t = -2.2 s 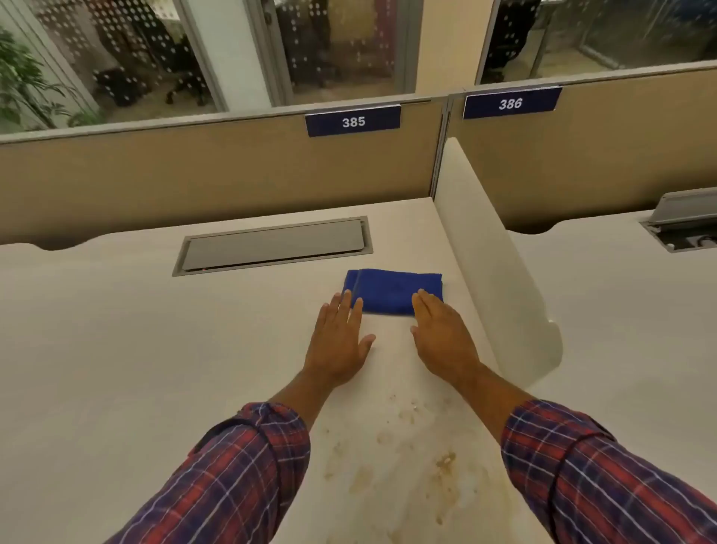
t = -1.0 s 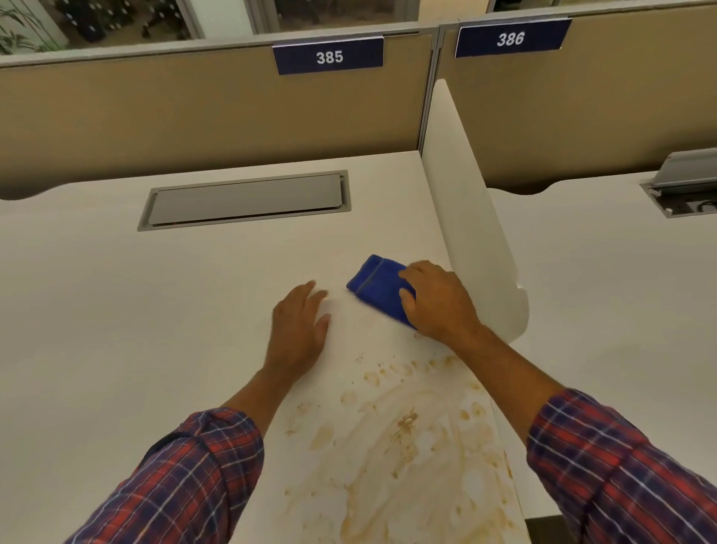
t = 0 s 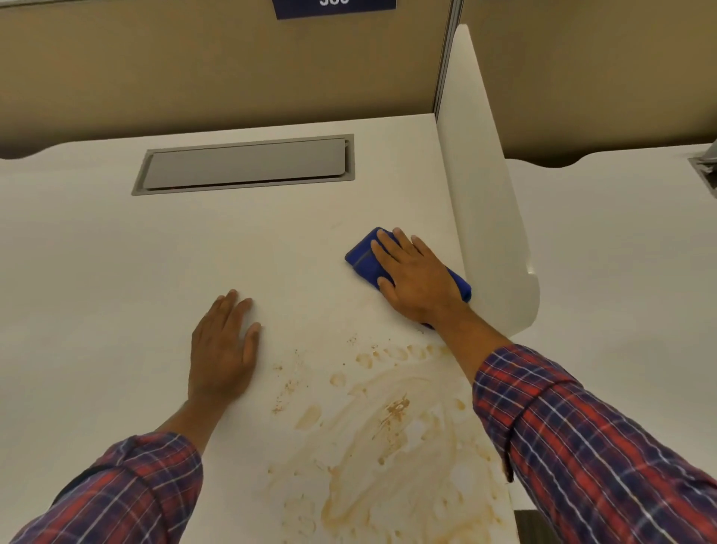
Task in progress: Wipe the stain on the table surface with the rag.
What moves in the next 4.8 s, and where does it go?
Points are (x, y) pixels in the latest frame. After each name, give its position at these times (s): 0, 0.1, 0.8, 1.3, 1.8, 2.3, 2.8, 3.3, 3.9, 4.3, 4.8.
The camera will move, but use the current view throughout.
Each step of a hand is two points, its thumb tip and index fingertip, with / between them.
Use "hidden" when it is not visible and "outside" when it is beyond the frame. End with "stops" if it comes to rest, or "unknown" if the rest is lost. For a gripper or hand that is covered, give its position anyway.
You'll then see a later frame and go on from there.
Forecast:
blue rag: (407, 275) (407, 276) (426, 303) (410, 342) (390, 346) (397, 331) (348, 351) (297, 382) (253, 497) outside (360, 440)
left hand: (252, 326)/(245, 302) (252, 325)/(245, 302) (252, 327)/(244, 303) (250, 337)/(241, 308) (229, 359)/(219, 329) (225, 361)/(216, 332) (207, 375)/(203, 344) (195, 391)/(189, 360) (181, 394)/(187, 361) (181, 394)/(188, 361) (221, 385)/(216, 356)
right hand: (382, 277)/(380, 244) (381, 280)/(379, 246) (402, 293)/(412, 261) (401, 327)/(401, 291) (368, 337)/(369, 303) (369, 319)/(381, 288) (329, 338)/(333, 304) (272, 385)/(267, 347) (237, 507)/(212, 470) outside (362, 409)/(350, 388)

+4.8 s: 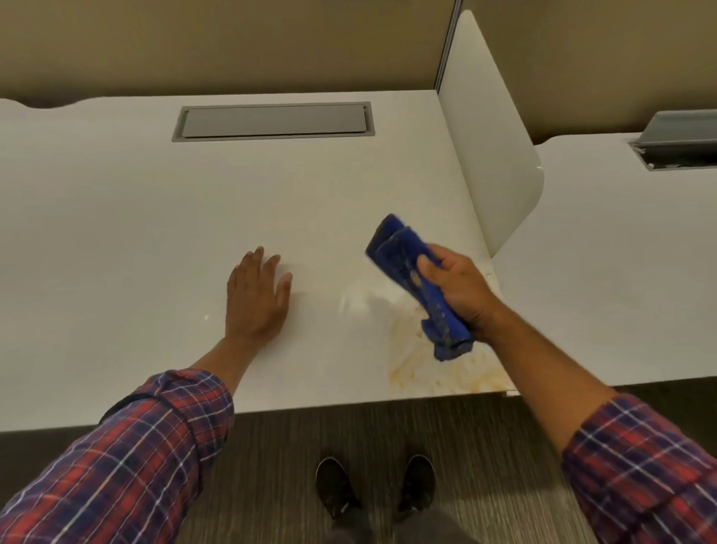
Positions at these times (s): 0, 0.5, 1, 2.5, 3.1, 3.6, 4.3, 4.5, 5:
blue rag: (418, 285) (462, 257) (467, 279) (418, 318) (456, 311) (439, 343) (383, 375) (457, 363) (484, 354)
left hand: (282, 278)/(273, 260) (315, 284)/(298, 263) stops
right hand: (419, 261)/(406, 251) (445, 251)/(436, 227) (451, 276)/(441, 248) (397, 321)/(388, 289) (443, 301)/(440, 272) (436, 329)/(418, 300) (386, 383)/(371, 342) (462, 356)/(454, 319) (475, 354)/(474, 316)

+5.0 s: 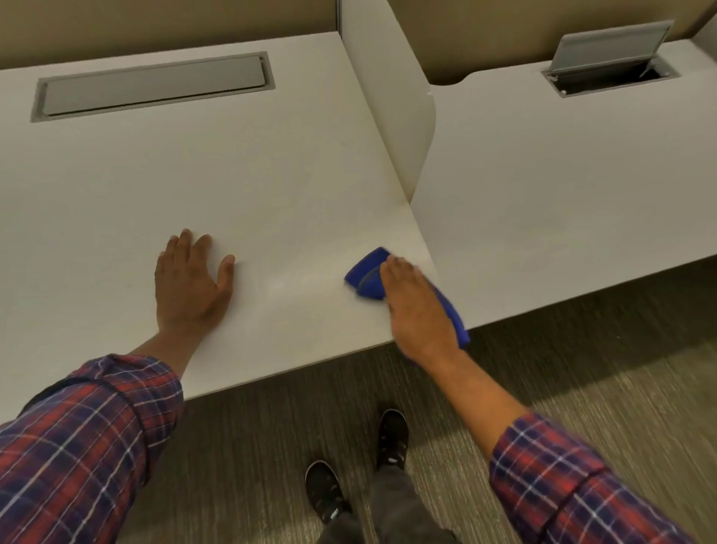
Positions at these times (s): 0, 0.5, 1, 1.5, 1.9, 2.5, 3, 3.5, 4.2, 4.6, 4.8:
blue rag: (408, 298) (408, 279) (381, 192) (340, 168) (363, 164) (291, 230) (280, 331) (387, 285) (198, 261) (130, 317) (137, 346)
left hand: (225, 259)/(203, 241) (224, 258)/(201, 239) (223, 260)/(202, 240) (223, 261)/(204, 242) (222, 261)/(203, 241) (217, 254)/(203, 238) (183, 270)/(185, 250) (63, 326)/(56, 313) (60, 325)/(53, 303) (34, 324)/(29, 300) (18, 325)/(20, 299)
right hand: (400, 300)/(393, 262) (399, 270)/(390, 230) (377, 185)/(368, 151) (326, 163)/(316, 137) (355, 156)/(351, 130) (270, 232)/(261, 203) (260, 335)/(235, 307) (368, 275)/(376, 245) (176, 254)/(175, 224) (103, 325)/(82, 295) (103, 358)/(74, 334)

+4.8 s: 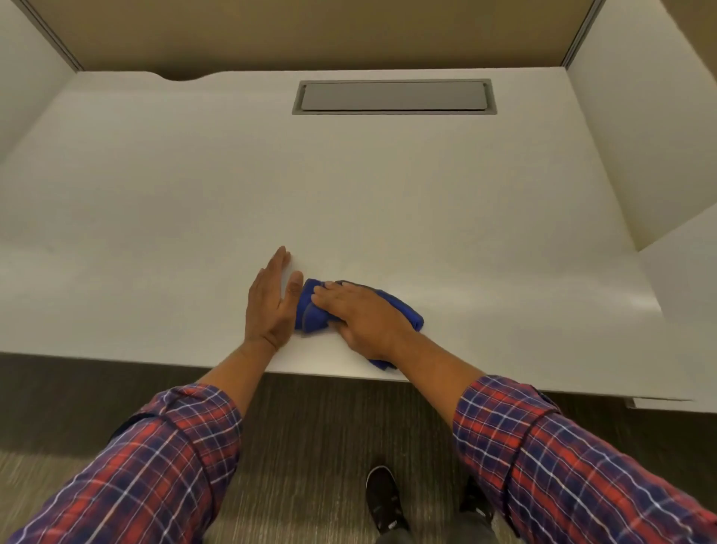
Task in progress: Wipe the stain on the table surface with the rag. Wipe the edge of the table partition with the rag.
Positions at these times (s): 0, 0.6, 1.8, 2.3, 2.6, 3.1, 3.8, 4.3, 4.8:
blue rag: (358, 317) (439, 387) outside (697, 304) (690, 307) (681, 299) (658, 301) (671, 338) (673, 351)
left hand: (295, 273)/(282, 251) (301, 259)/(292, 249) (647, 293)/(617, 262) (651, 297)/(627, 259) (650, 297)/(627, 259) (642, 297)/(624, 259) (647, 298)/(624, 259) (648, 296)/(623, 259) (634, 294)/(615, 260)
right hand: (333, 319)/(317, 292) (416, 393)/(392, 359) outside (701, 281)/(703, 266) (699, 288)/(700, 268) (684, 278)/(691, 262) (662, 279)/(664, 260) (673, 306)/(680, 290) (679, 326)/(679, 308)

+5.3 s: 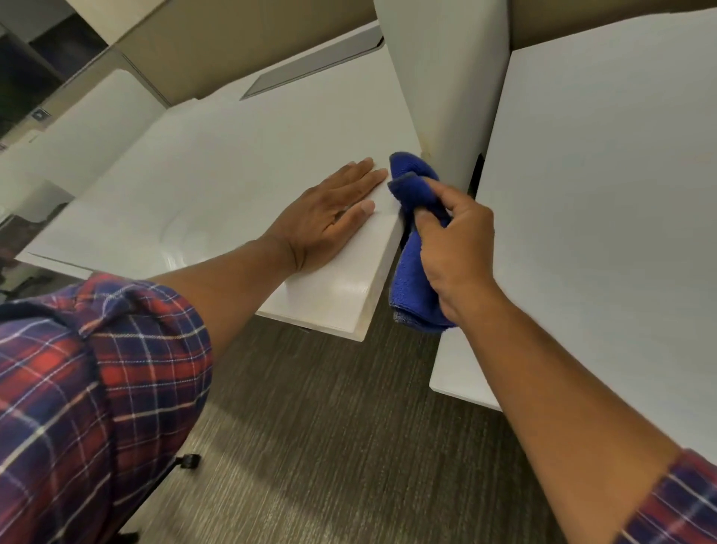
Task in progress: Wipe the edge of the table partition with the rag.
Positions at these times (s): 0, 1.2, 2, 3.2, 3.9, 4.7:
blue rag: (416, 243) (359, 370) (369, 362) (311, 372) (307, 351) (247, 331)
left hand: (368, 200)/(379, 167) (367, 201)/(379, 170) (364, 197)/(380, 169) (362, 207)/(377, 177) (251, 210)/(270, 183) (221, 215)/(242, 198)
right hand: (422, 207)/(416, 177) (375, 336)/(365, 303) (290, 342)/(303, 306) (325, 362)/(349, 346) (315, 344)/(330, 331) (249, 320)/(261, 311)

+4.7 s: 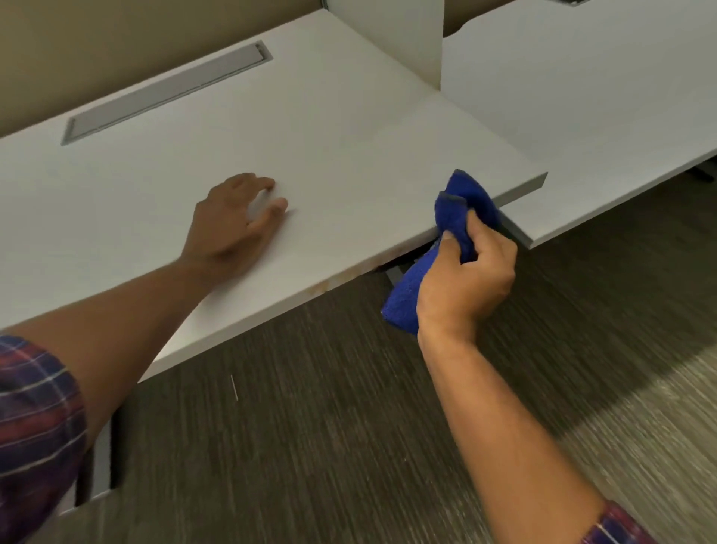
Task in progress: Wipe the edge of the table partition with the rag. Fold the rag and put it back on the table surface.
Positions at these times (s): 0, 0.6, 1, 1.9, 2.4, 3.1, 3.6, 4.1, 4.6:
blue rag: (439, 254) (409, 271) (337, 300) (306, 318) (231, 365) (463, 103) (415, 167) (279, 202) (417, 111)
left hand: (278, 197)/(273, 183) (275, 197)/(271, 182) (278, 199)/(269, 182) (271, 198)/(270, 187) (259, 194)/(271, 191) (265, 201)/(267, 187) (258, 211)/(267, 187) (166, 182)/(168, 174) (140, 234)/(126, 220)
right hand: (448, 232)/(462, 210) (419, 254)/(438, 231) (343, 289)/(359, 262) (314, 304)/(331, 278) (259, 331)/(260, 303) (487, 52)/(473, 36) (388, 164)/(399, 129) (290, 172)/(269, 144) (397, 114)/(404, 90)

